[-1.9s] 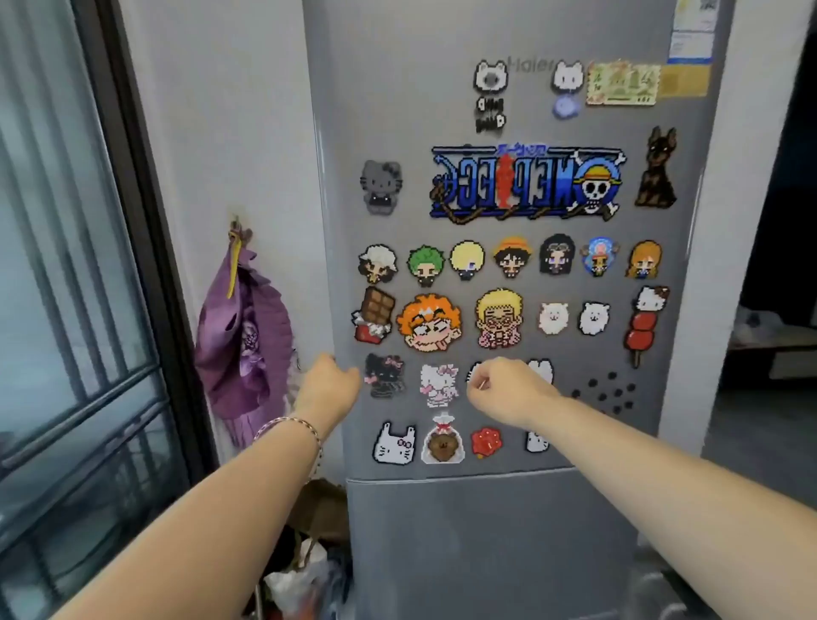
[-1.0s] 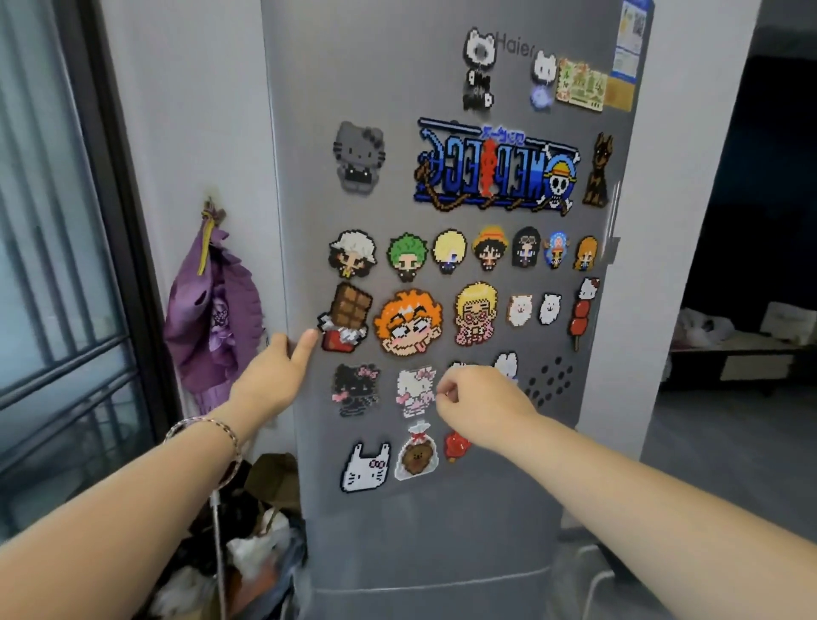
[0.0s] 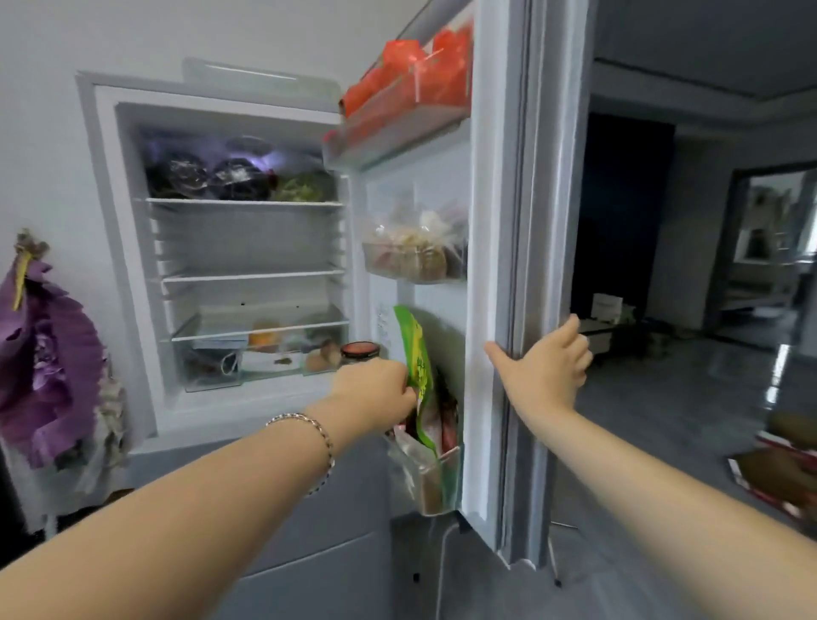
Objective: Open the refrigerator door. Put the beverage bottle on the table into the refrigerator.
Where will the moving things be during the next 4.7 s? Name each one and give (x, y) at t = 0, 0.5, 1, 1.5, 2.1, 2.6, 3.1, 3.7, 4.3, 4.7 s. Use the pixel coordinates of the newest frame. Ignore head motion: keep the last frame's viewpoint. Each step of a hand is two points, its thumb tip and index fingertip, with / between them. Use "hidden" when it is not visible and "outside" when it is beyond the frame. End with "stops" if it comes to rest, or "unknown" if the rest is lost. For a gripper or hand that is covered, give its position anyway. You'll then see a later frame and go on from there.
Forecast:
grey refrigerator door with magnets: (460, 268) (489, 271) (425, 248) stops
left hand: (407, 380)/(395, 392) (429, 357)/(419, 360) (279, 393)/(270, 400) outside unknown
right hand: (487, 339)/(576, 312) (573, 320)/(635, 303) (344, 378)/(336, 382) outside unknown

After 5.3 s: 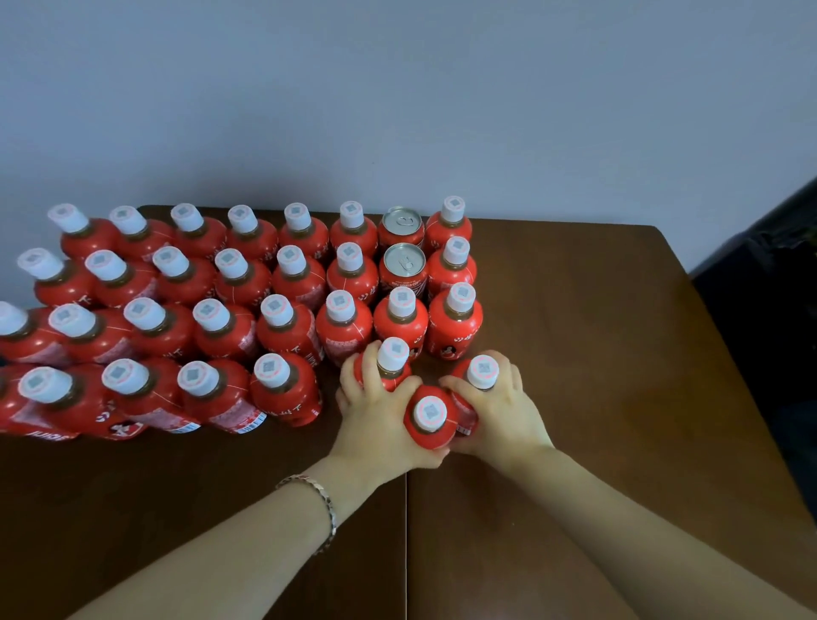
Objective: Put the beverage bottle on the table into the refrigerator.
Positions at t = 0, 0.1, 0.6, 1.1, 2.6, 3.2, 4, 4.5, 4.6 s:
red juice bottle with white cap: (387, 368) (393, 383) (696, 468) hidden hidden hidden hidden hidden hidden
red juice bottle with white cap: (430, 419) (430, 439) (721, 563) hidden hidden hidden hidden hidden hidden
red juice bottle with white cap: (471, 391) (471, 405) outside hidden hidden hidden hidden hidden hidden
left hand: (447, 454)/(421, 391) (441, 482)/(426, 415) outside/(778, 553) unknown
right hand: (439, 453)/(437, 381) (444, 456)/(436, 395) (789, 614)/(797, 515) unknown

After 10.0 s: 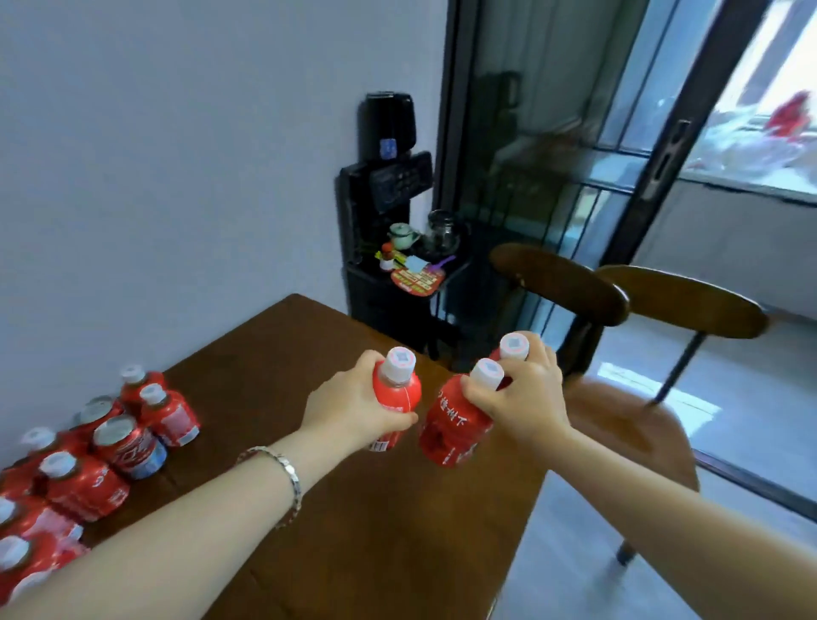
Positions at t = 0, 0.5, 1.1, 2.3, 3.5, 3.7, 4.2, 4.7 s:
red juice bottle with white cap: (393, 396) outside hidden hidden hidden hidden hidden hidden
red juice bottle with white cap: (460, 415) outside hidden hidden hidden hidden hidden hidden
red juice bottle with white cap: (509, 358) outside hidden hidden hidden hidden hidden hidden
left hand: (423, 411)/(391, 356) outside unknown
right hand: (460, 374)/(483, 368) outside unknown

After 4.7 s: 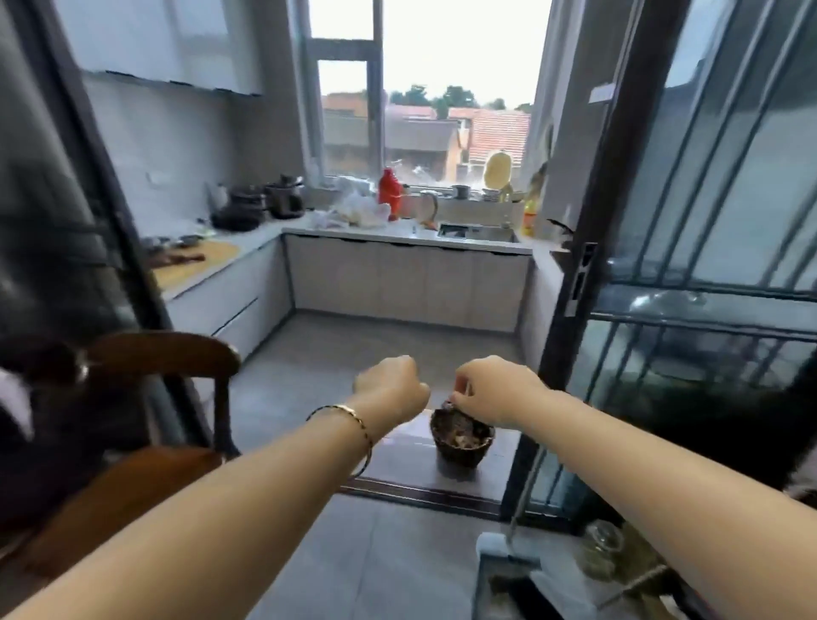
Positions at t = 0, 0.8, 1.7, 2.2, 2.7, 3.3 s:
left hand: (419, 382)/(413, 390) outside unknown
right hand: (448, 391)/(458, 397) outside unknown

